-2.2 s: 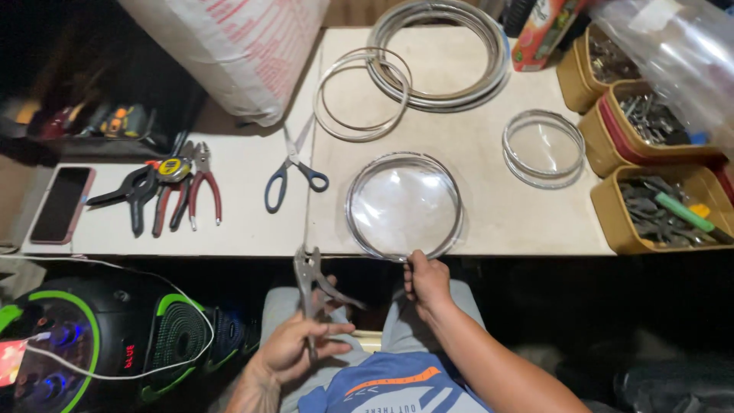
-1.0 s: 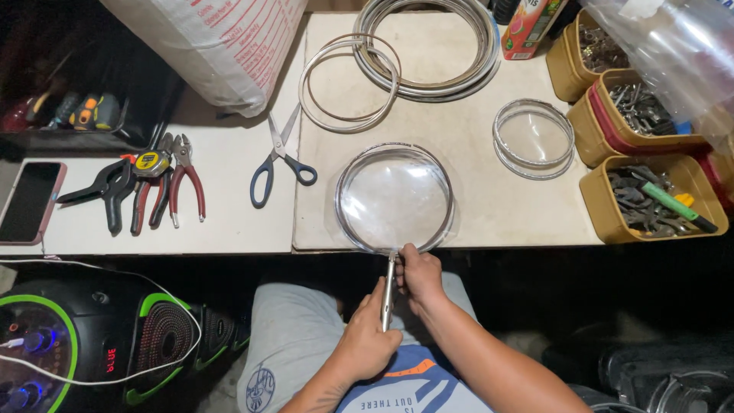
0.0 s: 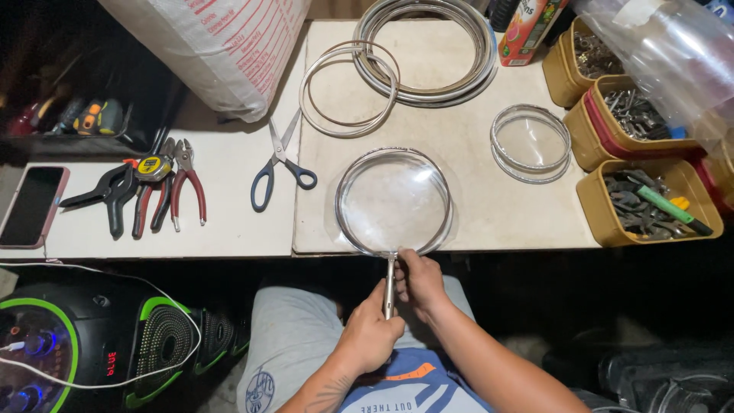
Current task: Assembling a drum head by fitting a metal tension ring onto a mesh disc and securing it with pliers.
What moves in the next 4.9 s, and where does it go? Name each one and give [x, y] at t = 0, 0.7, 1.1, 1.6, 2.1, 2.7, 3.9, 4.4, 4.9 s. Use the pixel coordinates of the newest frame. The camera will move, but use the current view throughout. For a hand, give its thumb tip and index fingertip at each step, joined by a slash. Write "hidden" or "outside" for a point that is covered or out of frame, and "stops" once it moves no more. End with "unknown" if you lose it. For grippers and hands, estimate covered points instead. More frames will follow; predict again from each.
silver locking pliers: [390, 288] [390, 288] [372, 300] [370, 301] [387, 296] [389, 292] [388, 289] [389, 300] [385, 295]
left hand: [394, 324]/[401, 301] [393, 323]/[402, 295] [371, 331]/[384, 316] [376, 359]/[388, 318] [388, 345]/[393, 323] [394, 339]/[396, 325] [399, 310]/[389, 326] [239, 199]/[221, 190] [203, 209]/[195, 207]
right hand: [400, 249]/[397, 266] [398, 250]/[399, 268] [399, 249]/[398, 267] [398, 250]/[397, 266] [397, 251]/[397, 267] [398, 250]/[399, 267] [377, 357]/[356, 355] [363, 374]/[369, 369] [350, 376]/[364, 370]

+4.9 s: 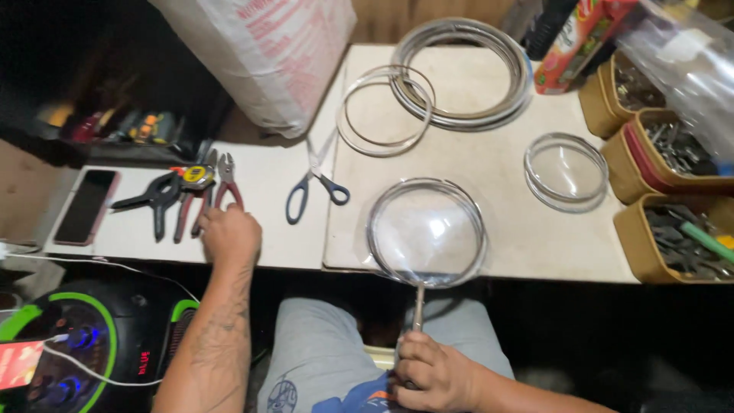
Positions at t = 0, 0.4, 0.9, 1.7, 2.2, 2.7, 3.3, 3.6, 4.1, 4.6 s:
silver locking pliers: [417, 315] [421, 315] [425, 311] [424, 309] [423, 308] [423, 307] [425, 304] [425, 304] [424, 304] [430, 309]
red-handled slip-joint pliers: [227, 187] [246, 211] [343, 302] [393, 301] stops
left hand: [240, 217]/[232, 215] [246, 215]/[238, 238] [342, 349]/[352, 324] [378, 325]/[396, 306] [392, 318]/[388, 291] [394, 312]/[394, 302] [391, 315]/[391, 307] [391, 316]/[393, 310] [394, 314]/[399, 299] [388, 308]/[395, 283]
right hand: [381, 395]/[395, 390] [393, 388]/[406, 391] [395, 377]/[405, 382] [402, 380]/[412, 385] [399, 373]/[410, 381] [399, 374]/[412, 381] [398, 374]/[407, 377] [396, 377]/[402, 375] [391, 370]/[405, 374] [399, 381]/[435, 388]

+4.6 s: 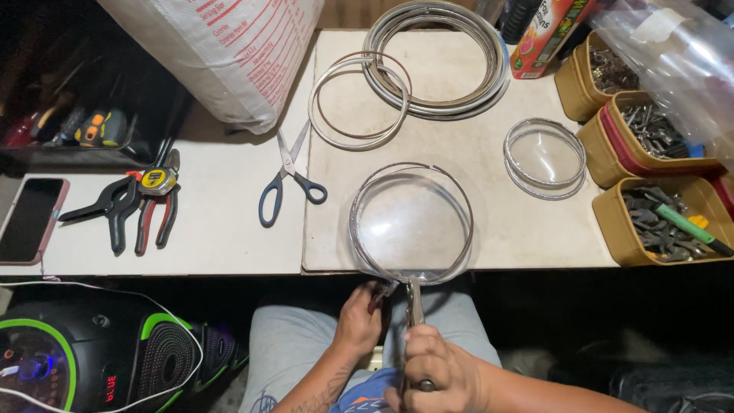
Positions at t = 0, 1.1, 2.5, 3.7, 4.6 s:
large metal ring with clear disc: [411, 223] [413, 226] [416, 225] [419, 227] [423, 210]
silver locking pliers: [415, 312] [424, 320] [428, 316] [430, 318] [405, 290]
red-handled slip-joint pliers: [380, 295] [382, 304] [387, 303] [387, 304] [282, 265]
left hand: [372, 307]/[378, 281] [373, 318]/[380, 299] [382, 319]/[389, 288] [385, 318]/[389, 299] [294, 300]/[263, 267]
right hand: [386, 391]/[423, 395] [431, 403]/[422, 407] [437, 402]/[446, 401] [440, 409]/[442, 401] [374, 353]/[378, 357]

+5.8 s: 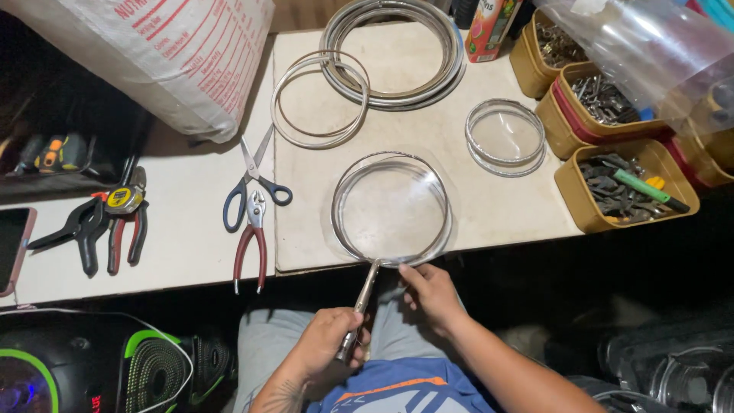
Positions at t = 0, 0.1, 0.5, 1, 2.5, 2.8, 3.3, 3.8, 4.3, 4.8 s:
silver locking pliers: [362, 304] [363, 303] [364, 303] [363, 303] [375, 302] stops
left hand: [361, 314]/[362, 327] [361, 316]/[364, 330] [363, 319]/[363, 329] [363, 319]/[365, 328] [374, 336]/[385, 326] [376, 333]/[387, 321] [376, 334]/[382, 332] [381, 333]/[392, 326] [383, 329]/[386, 330] [381, 325]/[380, 332]
right hand: [402, 266]/[405, 279] [397, 263]/[404, 278] [395, 258]/[403, 277] [394, 257]/[399, 277] [393, 257]/[404, 277] [393, 256]/[404, 278] [393, 257]/[402, 277] [392, 259]/[403, 280] [390, 258]/[401, 281] [417, 291]/[414, 296]

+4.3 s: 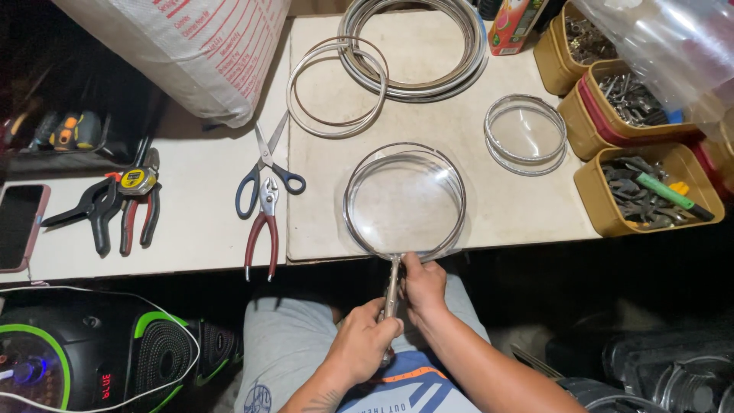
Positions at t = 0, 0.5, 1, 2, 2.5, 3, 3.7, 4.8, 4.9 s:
silver locking pliers: [391, 295] [389, 296] [394, 289] [399, 285] [399, 286] [400, 285] [398, 282] [397, 306] [396, 306]
red-handled slip-joint pliers: [266, 217] [266, 217] [266, 217] [268, 215] [246, 220] [349, 297] [344, 294] [263, 233] [263, 233]
left hand: [395, 325]/[398, 325] [394, 321]/[391, 328] [401, 312]/[398, 310] [285, 250]/[249, 235] [266, 239]/[257, 252] [345, 336]/[358, 320] [339, 333]/[354, 314] [399, 306]/[405, 326] [398, 306]/[406, 325]
right hand: [403, 253]/[414, 277] [428, 287]/[425, 293] [379, 363]/[363, 358] [379, 349]/[384, 358] [379, 349]/[384, 358] [381, 350]/[388, 358] [385, 351]/[388, 358] [423, 321]/[424, 307] [423, 272]/[413, 289]

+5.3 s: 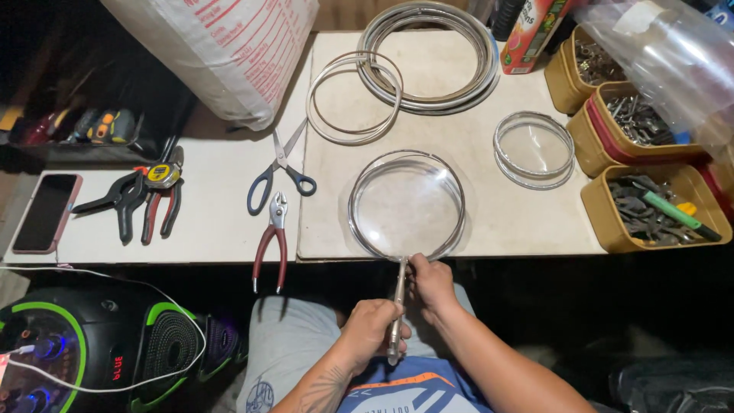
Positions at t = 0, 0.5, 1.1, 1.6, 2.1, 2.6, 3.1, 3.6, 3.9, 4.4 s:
silver locking pliers: [398, 305] [412, 305] [375, 296] [374, 293] stops
left hand: [399, 307]/[406, 321] [438, 351]/[418, 307] [378, 331]/[381, 314] [377, 320]/[374, 315] [376, 324]/[374, 319] [376, 319]/[374, 317] [377, 321]/[381, 314] [376, 321]/[385, 311] [377, 316]/[384, 314] [380, 313]/[373, 314]

